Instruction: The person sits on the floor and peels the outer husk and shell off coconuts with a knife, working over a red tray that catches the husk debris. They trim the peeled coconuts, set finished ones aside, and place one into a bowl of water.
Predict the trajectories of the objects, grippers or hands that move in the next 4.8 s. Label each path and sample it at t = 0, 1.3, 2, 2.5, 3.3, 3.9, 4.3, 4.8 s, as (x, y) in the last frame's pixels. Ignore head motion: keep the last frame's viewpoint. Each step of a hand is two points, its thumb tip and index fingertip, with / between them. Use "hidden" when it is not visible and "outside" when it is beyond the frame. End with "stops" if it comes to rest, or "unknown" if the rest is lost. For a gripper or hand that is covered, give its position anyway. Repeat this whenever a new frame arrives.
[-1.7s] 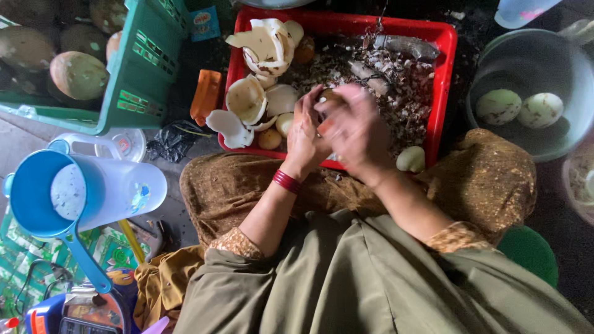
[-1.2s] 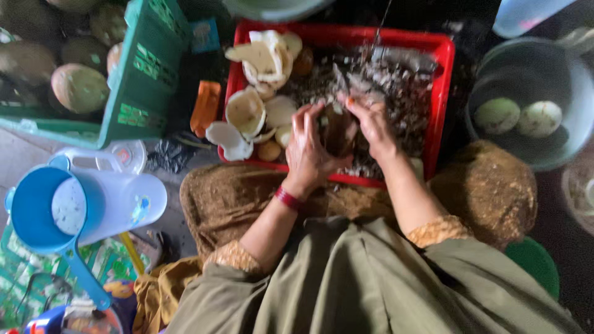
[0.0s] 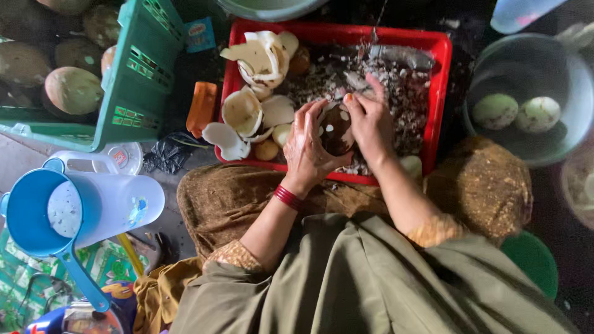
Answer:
black-handled peeler: (351, 91) (351, 87) (351, 88) (349, 78) (331, 112) (355, 103) (339, 89) (343, 98)
left hand: (348, 151)/(321, 103) (346, 132)/(322, 95) (343, 137)/(326, 99) (346, 149)/(328, 90) (347, 143)/(330, 100) (331, 151)/(300, 96) (342, 148)/(314, 96) (346, 155)/(326, 105)
right hand: (341, 96)/(340, 91) (346, 106)/(344, 110) (342, 104)/(342, 92) (347, 97)/(335, 95) (342, 107)/(349, 92) (346, 112)/(349, 122) (348, 107)/(343, 108) (345, 109)/(339, 120)

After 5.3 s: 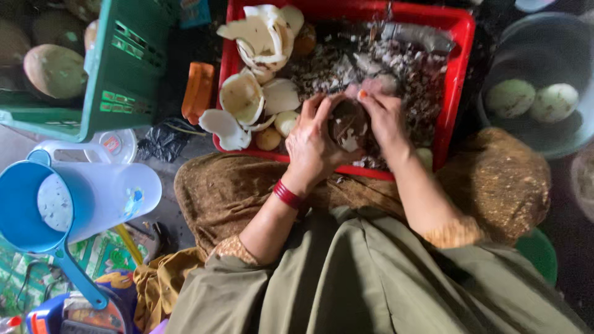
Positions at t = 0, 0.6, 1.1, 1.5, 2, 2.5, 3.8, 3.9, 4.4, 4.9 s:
brown-skinned coconut: (345, 125) (344, 111) (336, 102) (336, 107) (336, 103) (342, 107) (351, 111) (344, 103) (337, 106) (352, 111)
black-handled peeler: (355, 79) (351, 63) (314, 103) (340, 94) (333, 105) (350, 60) (360, 69) (360, 69) (354, 77) (364, 80)
left hand: (358, 152)/(338, 97) (357, 135)/(334, 86) (355, 115)/(337, 80) (356, 121)/(344, 82) (350, 118)/(338, 72) (351, 130)/(337, 79) (357, 138)/(345, 79) (360, 134)/(336, 77) (356, 124)/(336, 75) (358, 144)/(345, 81)
right hand: (358, 98)/(351, 101) (357, 87)/(347, 86) (338, 104)/(345, 90) (346, 100)/(346, 87) (352, 98)/(350, 84) (351, 79)/(341, 81) (362, 86)/(347, 87) (363, 85)/(351, 85) (353, 93)/(351, 82) (358, 86)/(349, 98)

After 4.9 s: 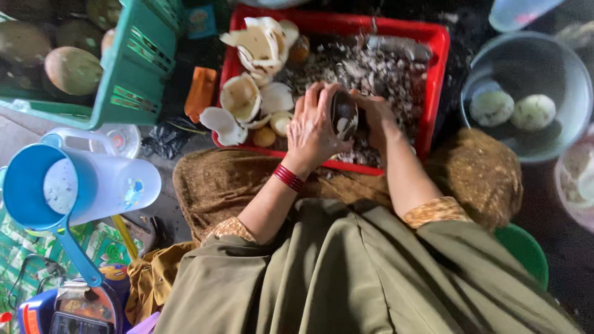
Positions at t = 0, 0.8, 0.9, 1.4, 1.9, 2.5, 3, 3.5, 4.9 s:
brown-skinned coconut: (341, 114) (333, 109) (328, 108) (326, 108) (335, 114) (334, 111) (326, 106) (336, 118) (337, 111)
black-handled peeler: (353, 88) (342, 64) (347, 78) (329, 92) (327, 70) (326, 66) (331, 98) (353, 74) (379, 137)
left hand: (347, 145)/(334, 86) (344, 136)/(323, 86) (343, 132)/(325, 83) (345, 134)/(327, 87) (342, 142)/(330, 84) (342, 138)/(329, 84) (343, 132)/(324, 80) (347, 146)/(331, 89) (343, 137)/(325, 84)
right hand: (347, 93)/(340, 105) (342, 87)/(335, 87) (339, 93)/(339, 87) (329, 101)/(330, 92) (332, 89)/(328, 88) (340, 86)/(339, 99) (342, 106)/(343, 93) (361, 98)/(354, 92) (378, 77)/(379, 53)

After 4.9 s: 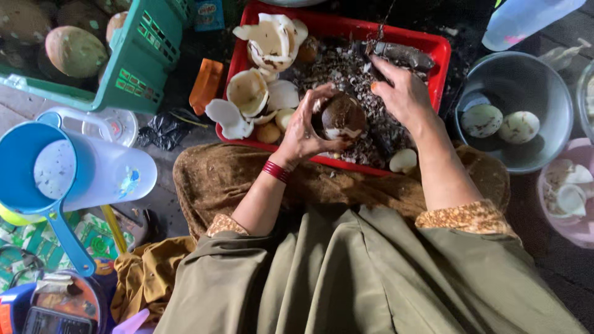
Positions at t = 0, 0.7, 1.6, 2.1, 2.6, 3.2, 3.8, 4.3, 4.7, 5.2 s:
black-handled peeler: (381, 144) (381, 144) hidden hidden hidden hidden hidden hidden hidden (360, 133)
large knife with pale handle: (382, 78) (490, 56) (357, 143) (361, 138) (358, 141) (358, 116) (360, 132) (363, 122) (372, 83) (365, 69)
left hand: (345, 142)/(332, 90) (351, 148)/(332, 89) (346, 143)/(333, 86) (351, 148)/(337, 89) (350, 146)/(334, 90) (350, 109)/(328, 78) (352, 132)/(337, 80) (353, 136)/(337, 88) (352, 145)/(331, 90) (361, 142)/(328, 87)
right hand: (380, 88)/(382, 65) (510, 58)/(514, 30) (346, 143)/(369, 97) (346, 135)/(371, 100) (345, 132)/(367, 94) (350, 104)/(367, 93) (343, 118)/(365, 93) (347, 112)/(363, 97) (361, 84)/(379, 70) (361, 130)/(362, 101)

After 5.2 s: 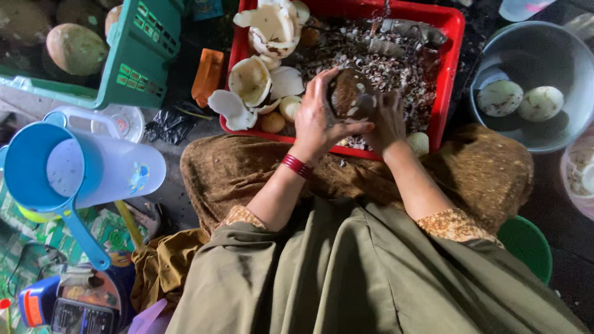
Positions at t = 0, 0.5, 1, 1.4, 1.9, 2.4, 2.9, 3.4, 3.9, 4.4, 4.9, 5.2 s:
brown-skinned coconut: (350, 95) (350, 107) (345, 100) (349, 108) (346, 105) (353, 107) (346, 109) (336, 103) (344, 108) (344, 102) stops
black-handled peeler: (369, 116) (356, 63) (362, 71) (355, 70) (360, 77) (360, 74) (358, 74) (327, 109) (361, 64) (323, 89) (324, 102) (318, 106)
left hand: (370, 126)/(333, 68) (361, 136)/(347, 71) (362, 122)/(344, 77) (362, 128)/(347, 78) (360, 131)/(350, 78) (360, 129)/(345, 80) (357, 138)/(329, 81) (353, 122)/(334, 76) (353, 133)/(334, 81) (356, 123)/(338, 80) (354, 114)/(344, 69) (355, 110)/(340, 74)
right hand: (371, 114)/(371, 82) (374, 90)/(372, 85) (360, 82)/(349, 81) (361, 82)/(351, 91) (359, 89)/(351, 83) (365, 80)/(350, 83) (373, 87)/(359, 87) (345, 103)/(347, 94) (354, 88)/(352, 79) (351, 94)/(352, 83) (352, 98)/(354, 90) (343, 104)/(349, 84)

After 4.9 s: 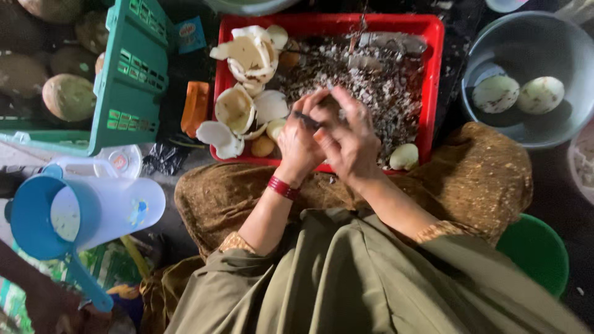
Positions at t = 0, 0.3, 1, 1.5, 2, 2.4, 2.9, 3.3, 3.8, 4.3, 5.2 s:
black-handled peeler: (307, 121) (302, 125) (331, 108) (341, 92) (348, 88) (353, 74) (302, 115) (319, 106) (337, 93) (345, 83) (337, 69)
left hand: (340, 129)/(323, 86) (341, 125)/(321, 91) (345, 138)/(317, 93) (346, 140)/(322, 91) (338, 141)/(323, 92) (341, 142)/(325, 89) (342, 131)/(325, 86) (341, 131)/(329, 86) (341, 130)/(324, 84) (339, 138)/(329, 90) (337, 145)/(327, 88)
right hand: (334, 115)/(337, 105) (327, 121)/(331, 99) (334, 111)/(334, 96) (342, 97)/(345, 83) (336, 96)/(336, 93) (351, 85)/(346, 84) (329, 105)/(341, 84) (333, 108)/(333, 98) (336, 99)/(333, 87) (333, 94)/(336, 84) (339, 86)/(330, 88)

